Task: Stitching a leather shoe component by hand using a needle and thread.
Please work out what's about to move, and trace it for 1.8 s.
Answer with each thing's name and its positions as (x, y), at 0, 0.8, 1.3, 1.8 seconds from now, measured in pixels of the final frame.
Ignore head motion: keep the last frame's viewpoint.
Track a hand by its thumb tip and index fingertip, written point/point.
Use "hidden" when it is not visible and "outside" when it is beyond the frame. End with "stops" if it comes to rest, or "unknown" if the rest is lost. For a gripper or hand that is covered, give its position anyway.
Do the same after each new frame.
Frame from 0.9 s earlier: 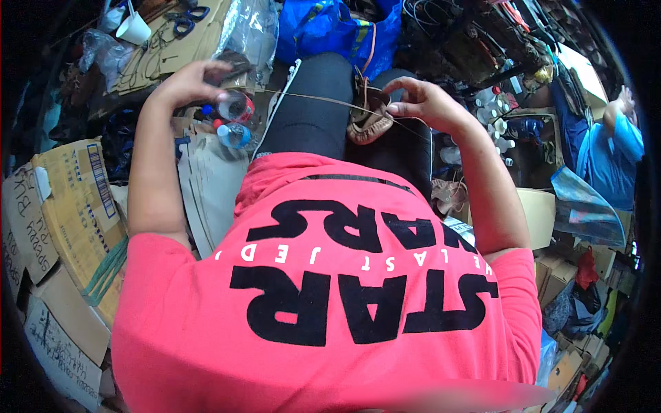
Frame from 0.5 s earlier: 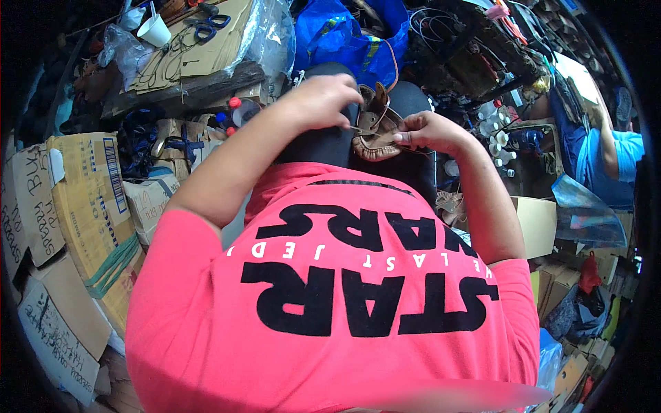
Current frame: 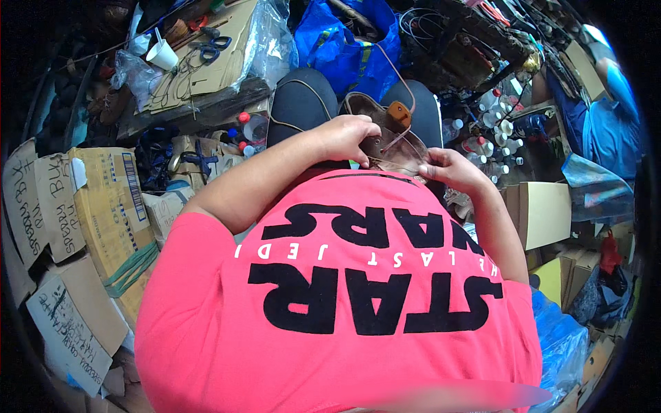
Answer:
brown leather moccasin shoe: (390, 139) (403, 100) (388, 90) (377, 88)
tan leather lace: (307, 90) (403, 99) (363, 79) (315, 102)
left hand: (364, 165)/(370, 139) (383, 111)/(371, 91) (361, 59)/(355, 57) (273, 60)/(261, 63)
right hand: (417, 169)/(420, 169) (420, 129)/(424, 136) (406, 115)/(412, 126) (401, 113)/(407, 121)

